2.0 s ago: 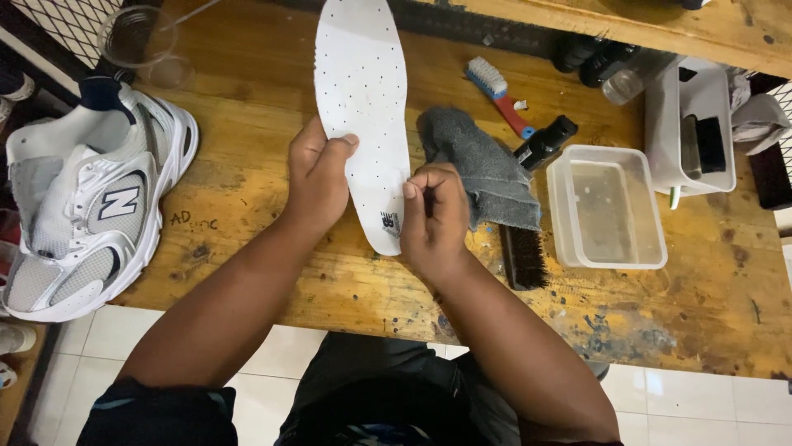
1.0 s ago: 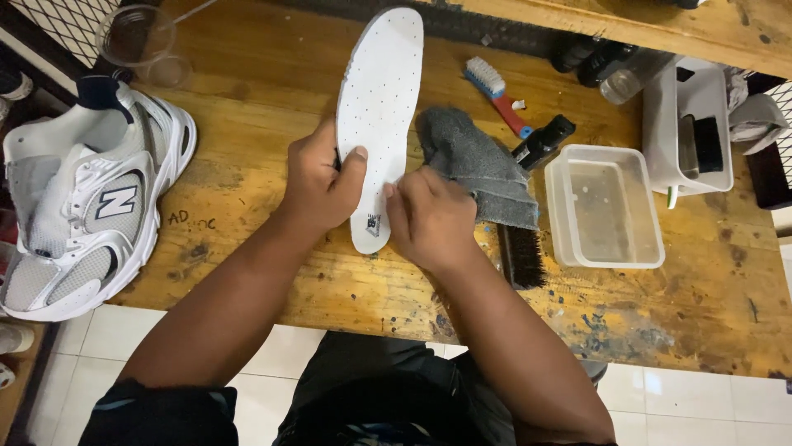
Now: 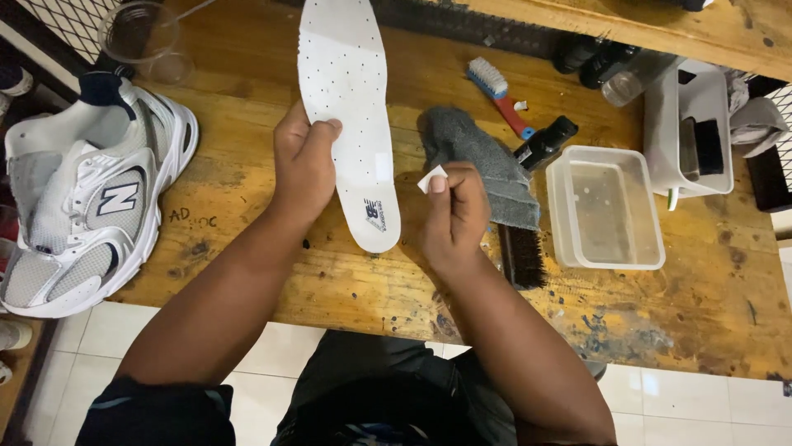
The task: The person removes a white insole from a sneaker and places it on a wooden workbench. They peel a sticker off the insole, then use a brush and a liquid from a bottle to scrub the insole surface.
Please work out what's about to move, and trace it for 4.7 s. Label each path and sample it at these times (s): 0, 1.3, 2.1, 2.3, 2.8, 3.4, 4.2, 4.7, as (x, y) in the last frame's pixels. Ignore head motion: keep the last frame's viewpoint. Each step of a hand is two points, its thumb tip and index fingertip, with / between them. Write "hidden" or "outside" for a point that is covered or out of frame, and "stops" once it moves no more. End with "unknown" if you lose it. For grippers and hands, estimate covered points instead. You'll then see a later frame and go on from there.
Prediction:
small white sticker: (432, 178) (419, 209) (423, 202) (425, 201) (424, 201) (423, 210) (412, 200) (403, 203)
right hand: (440, 178)/(432, 195) (411, 203)/(418, 230) (407, 196)/(427, 221) (412, 193)/(424, 220) (409, 195)/(420, 223) (409, 196)/(428, 224) (408, 186)/(427, 205) (391, 197)/(391, 197)

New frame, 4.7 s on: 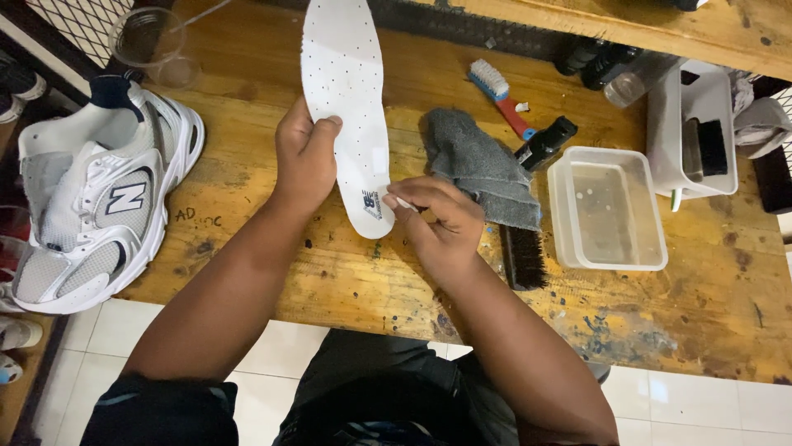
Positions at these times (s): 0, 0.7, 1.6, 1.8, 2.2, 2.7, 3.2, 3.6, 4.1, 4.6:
small white sticker: (403, 202) (423, 197) (416, 201) (410, 192) (403, 173) (401, 176) (401, 182) (406, 186) (404, 192) (402, 195)
right hand: (392, 195)/(392, 195) (418, 192)/(424, 190) (409, 191)/(413, 207) (401, 192)/(402, 189) (401, 185)/(403, 163) (408, 187)/(405, 172) (396, 191)/(412, 177) (398, 190)/(414, 181) (394, 190)/(406, 189) (391, 191)/(402, 192)

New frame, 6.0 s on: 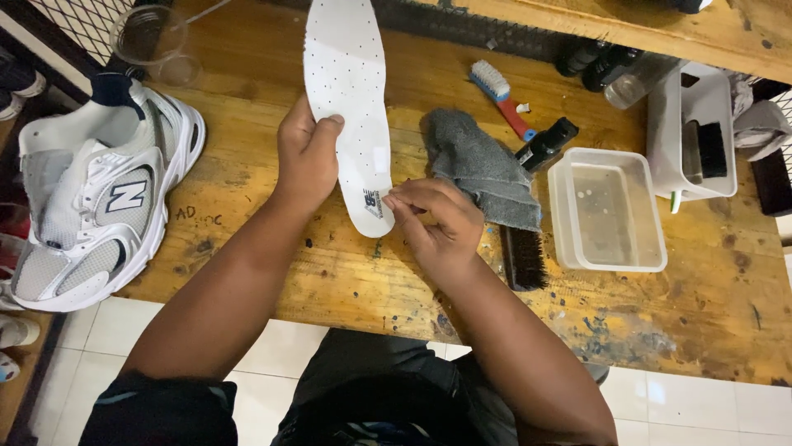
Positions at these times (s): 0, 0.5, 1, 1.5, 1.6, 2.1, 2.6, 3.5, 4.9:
right hand: (389, 198)/(392, 195) (389, 199)/(396, 187) (397, 194)/(395, 186) (401, 196)/(397, 185) (401, 198)/(401, 189) (410, 196)/(409, 185) (408, 196)/(402, 188) (409, 197)/(406, 183) (402, 189)/(402, 188)

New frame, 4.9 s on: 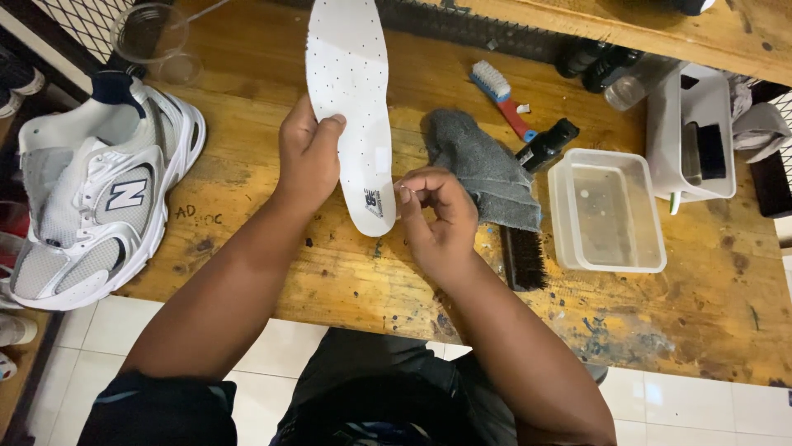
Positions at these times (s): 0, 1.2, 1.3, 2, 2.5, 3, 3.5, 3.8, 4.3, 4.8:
right hand: (404, 188)/(404, 188) (399, 190)/(399, 189) (402, 189)/(400, 193) (397, 192)/(397, 179) (403, 195)/(402, 188) (401, 193)/(400, 187) (402, 193)/(398, 184) (402, 193)/(402, 183) (390, 198)/(393, 179) (385, 201)/(389, 190)

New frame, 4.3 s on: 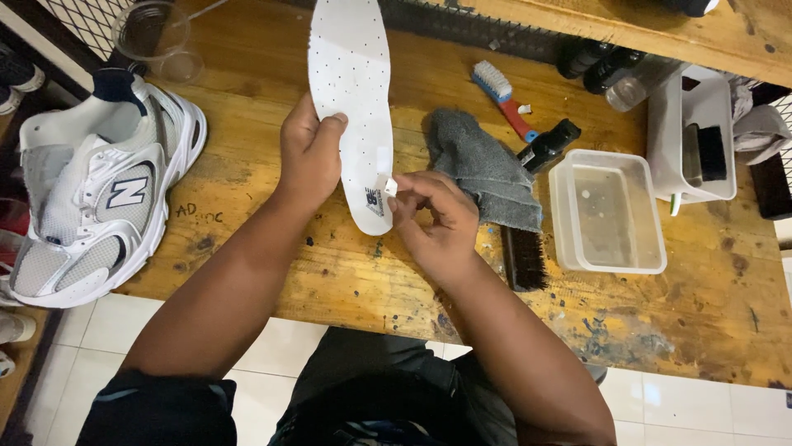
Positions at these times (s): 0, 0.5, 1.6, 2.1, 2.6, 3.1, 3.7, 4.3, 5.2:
white perforated insole: (356, 107) (356, 107) (349, 109) (353, 109) (355, 112) (353, 110) (350, 108) (347, 109) (329, 96)
dark-bristled shoe brush: (526, 254) (526, 254) (526, 254) (526, 254) (526, 254) (516, 250) (520, 264) (470, 214) (387, 114)
left hand: (336, 118)/(348, 108) (335, 118)/(346, 107) (326, 111)/(343, 102) (330, 108)/(342, 107) (333, 110)/(345, 100) (331, 113)/(345, 98) (329, 112)/(344, 99) (324, 111)/(341, 100) (309, 104)/(321, 78)
right hand: (392, 198)/(395, 178) (387, 201)/(391, 189) (393, 197)/(396, 196) (332, 294)/(334, 296) (341, 336)/(326, 329) (490, 247)/(521, 228) (504, 288)/(548, 253) (461, 242)/(488, 202) (379, 141)/(402, 111)

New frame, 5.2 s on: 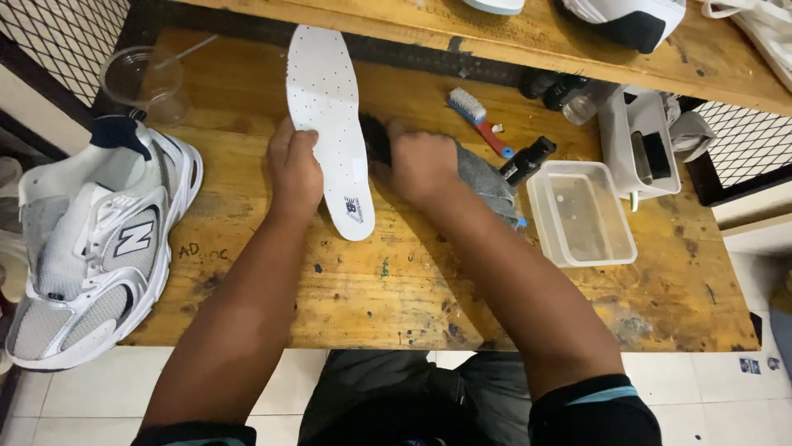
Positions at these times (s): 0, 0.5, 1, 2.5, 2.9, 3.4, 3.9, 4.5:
white perforated insole: (330, 128) (331, 126) (331, 129) (344, 129) (350, 133) (348, 135) (359, 143) (365, 145)
dark-bristled shoe brush: (377, 140) (389, 152) stops
gray cloth: (480, 182) (452, 184) (424, 156) (439, 159) stops
red and blue scrub brush: (480, 123) (480, 123) (480, 123) (418, 110) (446, 235) (468, 252) stops
black cleaner bottle: (527, 161) (527, 161) (527, 161) (527, 161) (527, 161) (527, 161) (522, 164) (515, 194)
left hand: (314, 136)/(320, 112) (314, 136)/(320, 112) (311, 135)/(317, 112) (322, 132)/(337, 124) (328, 135)/(338, 119) (331, 135)/(340, 120) (342, 144)/(351, 131) (345, 148)/(356, 141)
right hand: (377, 165)/(395, 137) (436, 196)/(459, 173) (413, 150)/(422, 124) (427, 137)/(434, 106) (446, 248)/(449, 220) (505, 207)/(535, 174) (506, 173)/(535, 156) (509, 200)/(519, 175)

